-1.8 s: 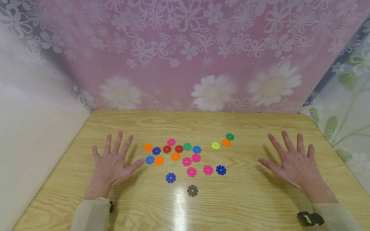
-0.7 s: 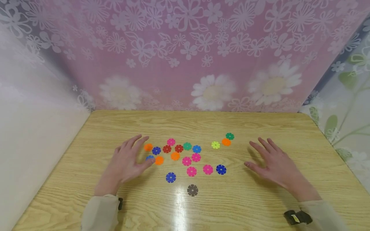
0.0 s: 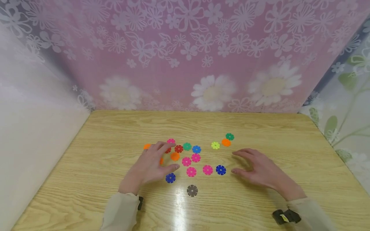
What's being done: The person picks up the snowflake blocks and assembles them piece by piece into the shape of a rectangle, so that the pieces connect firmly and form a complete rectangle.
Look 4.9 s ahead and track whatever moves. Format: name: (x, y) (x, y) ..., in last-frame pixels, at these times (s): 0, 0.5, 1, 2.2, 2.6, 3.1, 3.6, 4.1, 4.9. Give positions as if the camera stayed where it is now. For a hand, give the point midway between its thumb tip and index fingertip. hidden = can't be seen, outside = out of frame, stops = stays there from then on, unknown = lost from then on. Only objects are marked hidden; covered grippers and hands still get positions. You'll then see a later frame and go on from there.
pink snowflake block: (208, 170) (208, 170) (208, 170) (207, 169) (206, 168) (193, 160) (191, 158) (191, 158) (196, 155)
dark blue snowflake block: (221, 170) (221, 170) (221, 170) (221, 169) (222, 169) (219, 169) (215, 160) (208, 156) (205, 155)
left hand: (181, 154) (201, 161) (210, 167) (210, 170) (208, 166) (200, 162) (196, 159) (198, 158) (200, 157)
right hand: (236, 161) (230, 165) (227, 169) (225, 170) (225, 170) (224, 169) (222, 160) (215, 155) (211, 154)

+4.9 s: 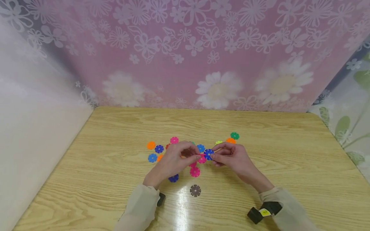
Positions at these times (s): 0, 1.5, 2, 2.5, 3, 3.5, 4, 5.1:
pink snowflake block: (200, 155) (199, 153) (198, 153) (195, 153) (190, 154) (183, 151) stops
dark blue snowflake block: (209, 155) (205, 154) (205, 153) (203, 153) (198, 154) (191, 150) stops
left hand: (204, 157) (202, 155) (201, 154) (202, 154) (204, 155) (197, 152) (193, 152) (193, 154)
right hand: (216, 154) (211, 152) (211, 151) (211, 151) (207, 152) (208, 154) (208, 158) (206, 160)

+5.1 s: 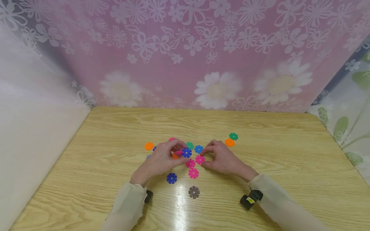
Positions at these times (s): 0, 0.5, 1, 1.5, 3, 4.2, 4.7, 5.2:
pink snowflake block: (179, 153) (179, 153) (181, 153) (182, 154) (182, 150) (170, 149) stops
dark blue snowflake block: (187, 153) (187, 153) (189, 153) (190, 154) (190, 150) (176, 149) stops
pink snowflake block: (200, 160) (203, 159) (201, 155) (199, 154) (196, 150) (185, 150) stops
right hand: (205, 161) (207, 159) (207, 155) (205, 155) (202, 151) (204, 149) (202, 151) (205, 152)

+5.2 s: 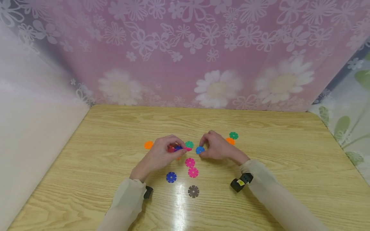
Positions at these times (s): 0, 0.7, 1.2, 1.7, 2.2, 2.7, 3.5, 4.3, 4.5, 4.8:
pink snowflake block: (171, 150) (171, 149) (171, 150) (172, 149) (172, 148) (173, 149) (178, 169) stops
dark blue snowflake block: (178, 148) (178, 148) (179, 148) (179, 147) (179, 147) (178, 148) (183, 161) (179, 162) stops
pink snowflake block: (187, 149) (187, 149) (188, 148) (188, 148) (188, 148) (188, 147) (187, 155) (180, 155) stops
light blue snowflake block: (200, 150) (202, 148) (198, 147) (197, 147) (196, 147) (194, 147) (191, 148) (182, 148) stops
left hand: (191, 151) (191, 150) (191, 150) (192, 150) (191, 150) (191, 151) (191, 147) (184, 148) stops
right hand: (205, 151) (206, 147) (204, 145) (203, 144) (201, 144) (199, 144) (198, 147) (196, 159) (193, 161) (195, 162)

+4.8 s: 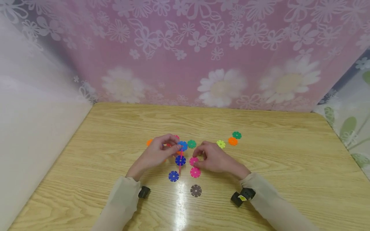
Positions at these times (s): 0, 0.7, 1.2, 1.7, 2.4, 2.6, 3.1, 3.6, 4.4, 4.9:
pink snowflake block: (180, 170) (185, 169) (188, 173) (189, 175) (189, 177) (189, 177) (183, 174) hidden hidden hidden
dark blue snowflake block: (180, 160) (186, 160) (190, 163) (191, 165) (191, 167) (191, 167) (185, 165) (176, 161) (176, 152) (176, 151)
pink snowflake block: (182, 153) (187, 153) (191, 156) (192, 158) (192, 160) (192, 160) (189, 158) (182, 157) (182, 153) (183, 151)
light blue snowflake block: (183, 146) (188, 146) (193, 149) (194, 151) (194, 153) (194, 153) (193, 151) stops
pink snowflake block: (194, 162) (202, 146) (198, 139) (197, 141) (196, 144) (196, 143) (197, 141) (197, 151) stops
left hand: (185, 146) (190, 147) (194, 149) (195, 151) (195, 152) (195, 152) (195, 150) (193, 148) (194, 154) (194, 153)
right hand: (198, 161) (206, 143) (204, 137) (202, 140) (199, 142) (199, 142) (200, 142) (202, 150) (204, 151) (205, 151)

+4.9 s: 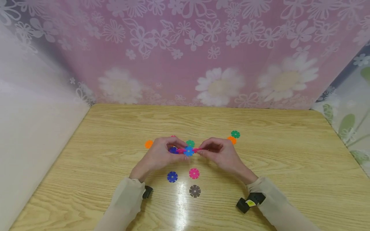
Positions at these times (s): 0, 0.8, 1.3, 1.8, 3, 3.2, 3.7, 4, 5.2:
dark blue snowflake block: (173, 151) (170, 151) (170, 151) (165, 149) (167, 150) (168, 151) (170, 153) (171, 152) (171, 159)
pink snowflake block: (181, 151) (177, 152) (175, 151) (170, 149) hidden hidden hidden hidden (178, 156)
light blue snowflake block: (189, 151) (185, 152) (181, 151) (176, 149) (177, 150) (177, 151) (180, 152) (180, 152) (184, 153)
pink snowflake block: (197, 150) (192, 151) (189, 152) (185, 150) (186, 151) (187, 152) (191, 153) stops
pink snowflake block: (194, 173) (194, 173) (194, 173) (194, 173) (198, 168) (199, 160) (201, 153) (200, 152) (197, 149)
right hand: (202, 151) (197, 152) (196, 153) (199, 167) (203, 167) (205, 159) (206, 151) (206, 150) (204, 146)

